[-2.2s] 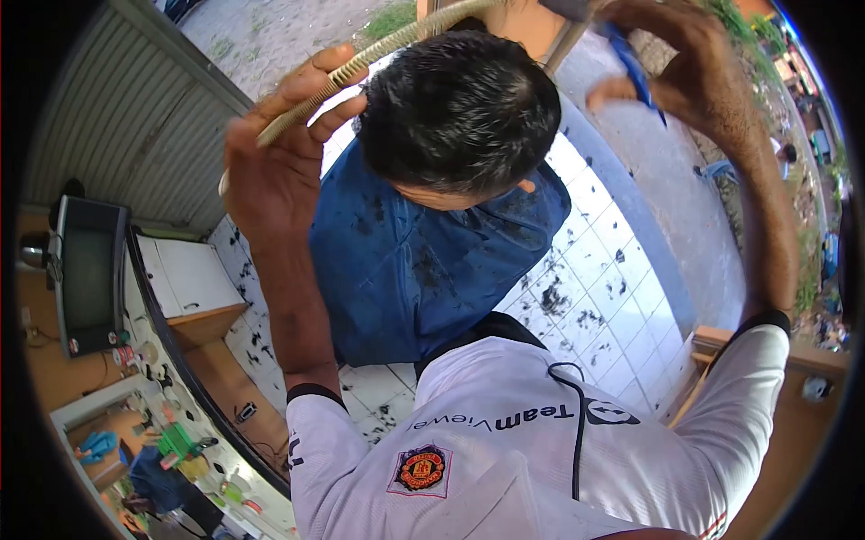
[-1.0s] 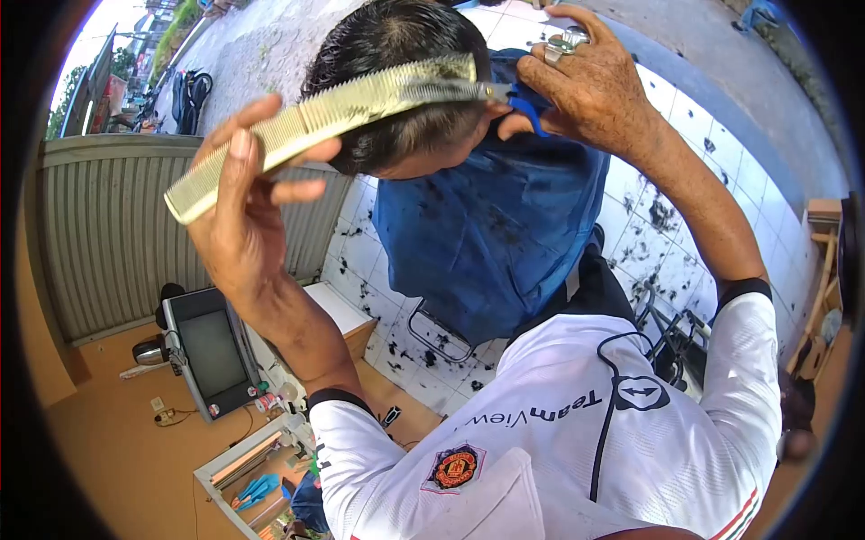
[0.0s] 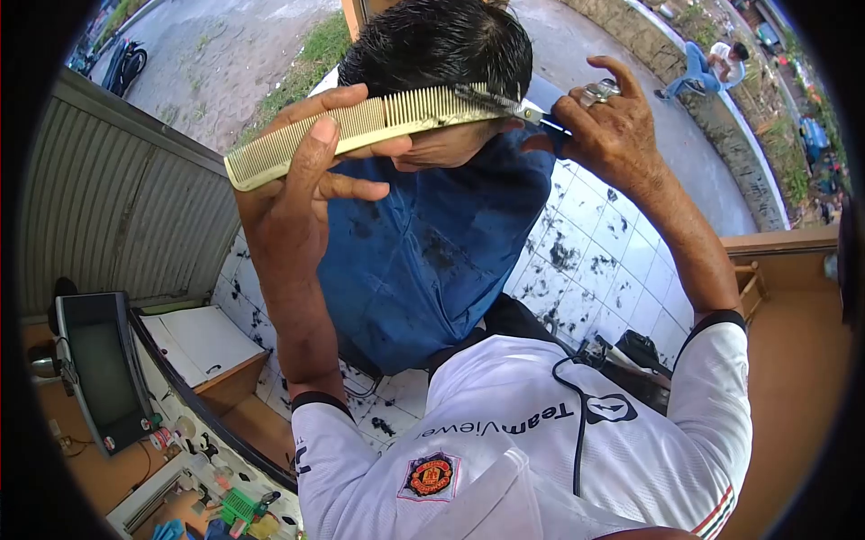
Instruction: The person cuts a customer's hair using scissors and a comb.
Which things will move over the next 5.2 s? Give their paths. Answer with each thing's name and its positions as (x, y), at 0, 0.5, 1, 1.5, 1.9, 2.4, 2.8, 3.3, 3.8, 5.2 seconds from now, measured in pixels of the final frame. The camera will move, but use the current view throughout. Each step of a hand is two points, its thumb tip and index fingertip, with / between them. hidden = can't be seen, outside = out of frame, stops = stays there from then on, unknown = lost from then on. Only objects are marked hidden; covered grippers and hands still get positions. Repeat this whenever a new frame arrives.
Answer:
cream hair comb: (368, 123) (388, 138) (387, 123) (299, 88) (476, 83) (511, 115) (546, 15) (586, 94) (551, 54) outside
blue-handled thinning scissors: (527, 112) (619, 42) (609, 36) outside outside (517, 49) (532, 7) (484, 16) outside (302, 13)
left hand: (310, 119)/(335, 93) (312, 154)/(349, 127) (294, 167)/(318, 131) (269, 149)/(277, 114) (466, 120)/(446, 132) (507, 94)/(461, 90) (579, 56)/(551, 33) (602, 93)/(563, 89) (582, 85)/(576, 77) outside
right hand: (536, 149)/(561, 111) (602, 80)/(626, 49) (594, 59)/(615, 36) (561, 24)/outside (548, 22)/outside (539, 75)/(529, 38) (533, 41)/outside (508, 34)/(484, 14) (487, 7)/outside (310, 17)/(305, 17)

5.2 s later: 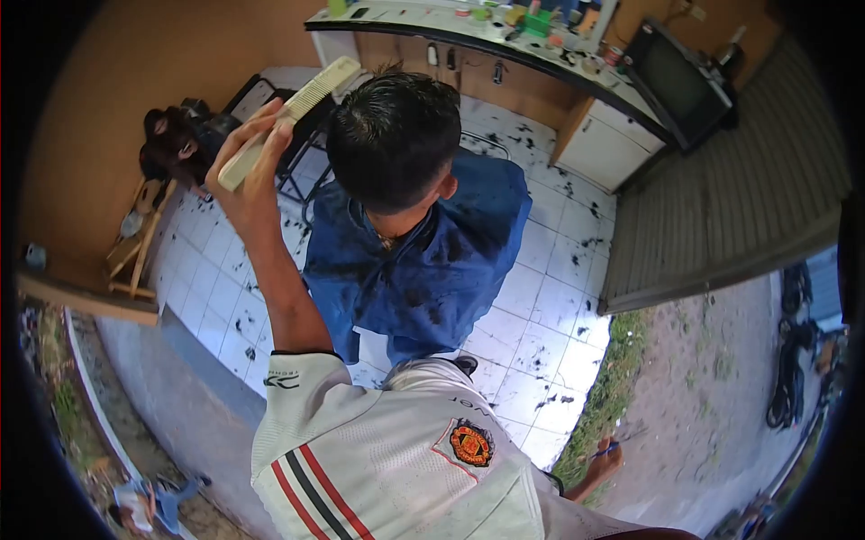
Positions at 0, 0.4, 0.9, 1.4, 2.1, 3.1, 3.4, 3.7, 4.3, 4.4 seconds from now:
cream hair comb: (288, 116) (437, 176) (453, 136) (445, 132) (474, 69) (423, 83) (445, 89) (414, 128) (421, 113) (404, 153)
blue-handled thinning scissors: (615, 443) (643, 364) (637, 190) (525, 129) (375, 78) (346, 105) (344, 96) (297, 103) (289, 99) (284, 108)
left hand: (296, 131)/(290, 122) (422, 177)/(420, 164) (435, 127)/(421, 123) (418, 126)/(400, 116) (498, 59)/(464, 82) (470, 71)/(470, 87) (452, 85)/(447, 93) (453, 127)/(445, 143) (453, 117)/(447, 133) (450, 167)/(440, 174)
right hand: (604, 440)/(609, 441) (637, 360)/(641, 360) (630, 202)/(634, 195) (525, 140)/(520, 129) (395, 87)/(380, 74) (367, 95)/(333, 90) (369, 81)/(332, 81) (331, 96)/(296, 88) (333, 92)/(294, 89) (329, 91)/(283, 99)

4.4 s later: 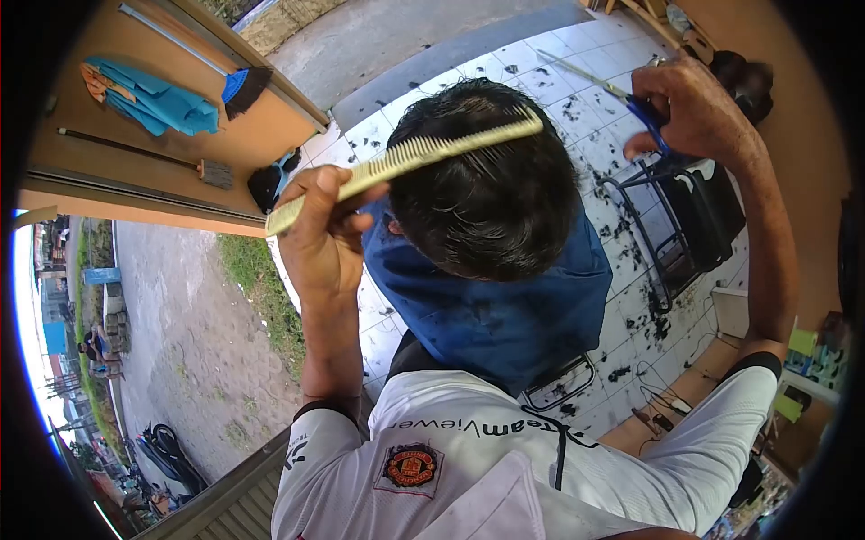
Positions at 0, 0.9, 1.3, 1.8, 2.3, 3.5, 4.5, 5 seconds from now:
cream hair comb: (400, 159) (423, 188) (346, 144) (285, 84) (376, 176) (588, 130) (367, 63) (392, 80)
blue-handled thinning scissors: (619, 93) (539, 116) (565, 129) (731, 193) (558, 319) (506, 440) (472, 436) (494, 461)
left hand: (318, 176)/(336, 175) (320, 170)/(340, 169) (300, 137)/(319, 135) (254, 141)/(263, 88) (360, 143)/(377, 142) (554, 72)/(575, 70) (437, 50)/(451, 43) outside
right hand: (631, 167)/(643, 103) (587, 177)/(589, 104) (594, 199)/(617, 117) (657, 212)/(688, 168) (492, 297)/(563, 275) (507, 425)/(513, 419) (472, 418)/(476, 432) (498, 443)/(496, 446)

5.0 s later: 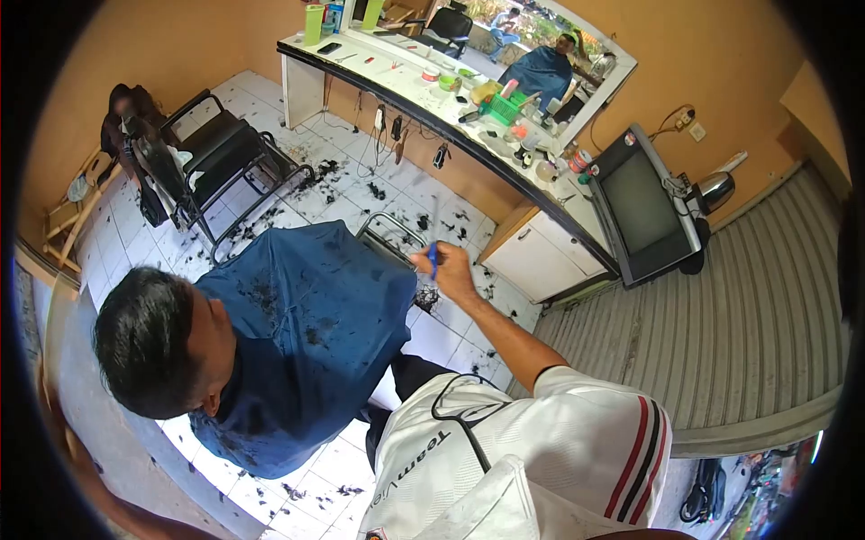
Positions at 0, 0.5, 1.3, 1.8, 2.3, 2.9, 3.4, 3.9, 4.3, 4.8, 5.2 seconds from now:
cream hair comb: (139, 440) (129, 355) (239, 349) (167, 358) (146, 349) (145, 351) (212, 358) (149, 379) (215, 390) (150, 393) (194, 401)
blue-handled thinning scissors: (432, 254) (349, 234) (210, 230) (176, 240) (156, 244) (150, 247) (131, 219) (148, 253) (143, 220) (163, 259) (139, 221)
left hand: (64, 403)/(48, 380) (109, 374)/(100, 349) (241, 378)/(206, 365) (160, 407)/(153, 390) (138, 420)/(128, 392) (141, 415)/(132, 389) (195, 423)/(186, 397) (148, 454)/(138, 421) (196, 436)/(195, 410) (150, 463)/(138, 422) (170, 455)/(170, 423)
right hand: (412, 260)/(419, 260) (350, 254)/(357, 241) (242, 261)/(225, 237) (200, 233)/(164, 217) (189, 230)/(160, 210) (172, 228)/(137, 220) (174, 205)/(128, 204) (182, 228)/(148, 211) (191, 193)/(137, 194) (197, 234)/(162, 209) (182, 204)/(137, 195)

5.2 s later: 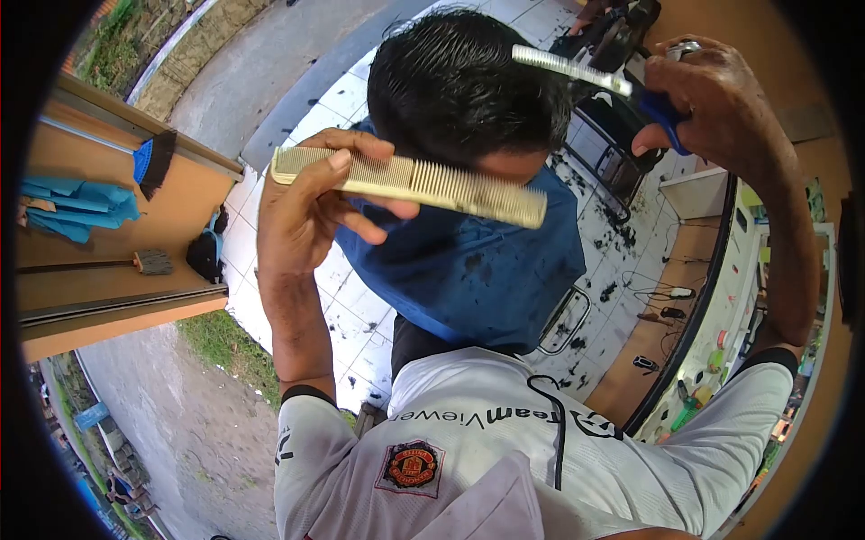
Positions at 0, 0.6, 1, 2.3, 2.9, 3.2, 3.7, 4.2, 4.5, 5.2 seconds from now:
cream hair comb: (409, 181) (403, 113) (424, 82) (381, 95) (355, 94) (383, 41) outside (465, 30) (506, 2) (463, 70)
blue-handled thinning scissors: (619, 86) (620, 59) (578, 94) outside (429, 464) (417, 459) (286, 424) (230, 294) (239, 250) (322, 188)
left hand: (323, 142)/(369, 136) (271, 122)/(323, 95) (300, 68)/(347, 52) (316, 67)/(304, 67) (332, 60)/(318, 62) outside outside (436, 31)/(438, 25) (491, 3)/(502, 1) (459, 93)/(508, 110)
right hand: (646, 153)/(650, 84) (630, 134)/(626, 51) (628, 165)/(611, 79) unknown

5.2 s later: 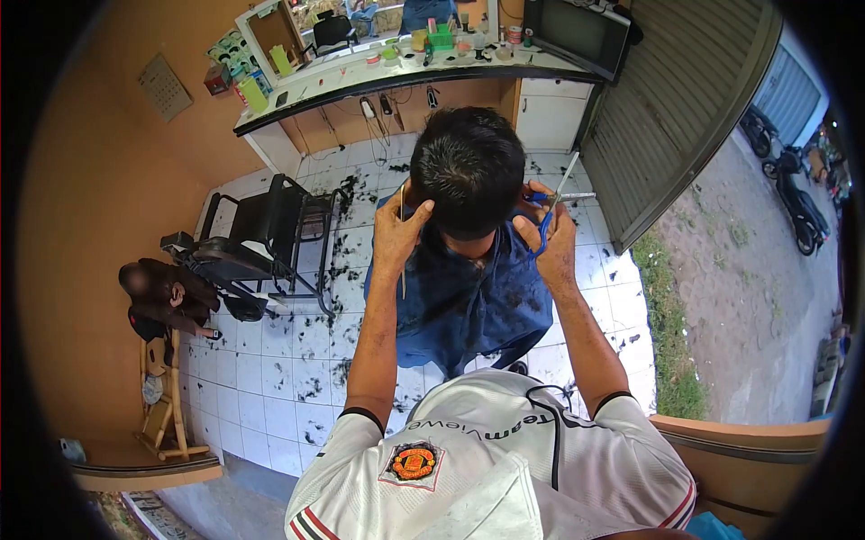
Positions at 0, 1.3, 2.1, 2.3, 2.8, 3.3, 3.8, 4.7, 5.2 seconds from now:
cream hair comb: (403, 232) (514, 181) (461, 129) (450, 136) (542, 113) (502, 147) (500, 144) (524, 139) (462, 194)
blue-handled thinning scissors: (554, 200) (669, 171) (520, 107) (477, 110) (431, 106) (438, 120) (428, 98) (418, 100) (417, 128)
left hand: (434, 203)/(419, 181) (514, 202)/(515, 205) (490, 155)/(483, 154) (456, 143)/(448, 144) (570, 110)/(546, 125) (537, 153)/(508, 161) (559, 155)/(528, 159) (541, 161)/(523, 159) (516, 231)/(485, 225)
right hand: (513, 219)/(531, 186) (662, 165)/(655, 165) (520, 121)/(509, 111) (482, 125)/(463, 115) (454, 111)/(426, 103) (453, 109)/(421, 105) (452, 92)/(421, 86) (445, 91)/(415, 83) (436, 106)/(403, 107)

